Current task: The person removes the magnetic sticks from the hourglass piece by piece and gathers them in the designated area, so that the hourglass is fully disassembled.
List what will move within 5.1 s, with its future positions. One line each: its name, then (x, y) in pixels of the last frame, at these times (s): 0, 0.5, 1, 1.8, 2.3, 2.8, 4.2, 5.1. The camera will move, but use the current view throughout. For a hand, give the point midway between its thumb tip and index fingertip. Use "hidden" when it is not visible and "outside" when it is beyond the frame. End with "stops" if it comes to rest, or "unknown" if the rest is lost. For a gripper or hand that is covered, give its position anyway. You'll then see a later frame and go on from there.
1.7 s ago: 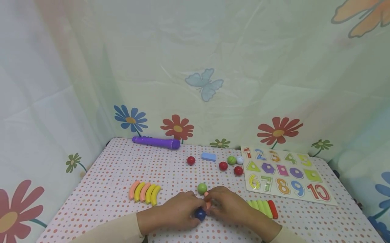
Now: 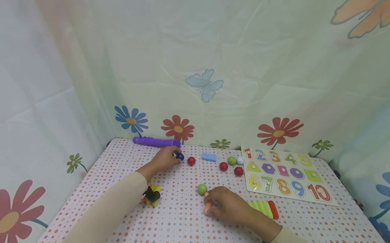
green magnetic ball: (202, 189) (202, 189) (202, 189) (203, 189) (202, 189) (198, 181) (171, 156) (169, 155)
left hand: (190, 157) (189, 158) (191, 159) (213, 189) (212, 190) (208, 182) (180, 157) (209, 186)
right hand: (214, 208) (214, 208) (214, 208) (213, 208) (214, 208) (214, 208) (215, 208) (226, 211)

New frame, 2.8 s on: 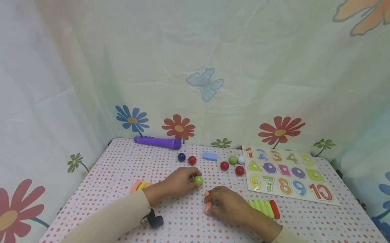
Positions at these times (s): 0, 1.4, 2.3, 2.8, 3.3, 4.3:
green magnetic ball: (199, 180) (172, 156) stops
curved pink magnetic stick: (208, 204) (209, 204) (215, 205) (218, 206) (216, 205) (173, 195)
left hand: (209, 181) (181, 156) (210, 186) (230, 207) (228, 206) (185, 194)
right hand: (215, 207) (216, 208) (227, 210) (235, 209) stops

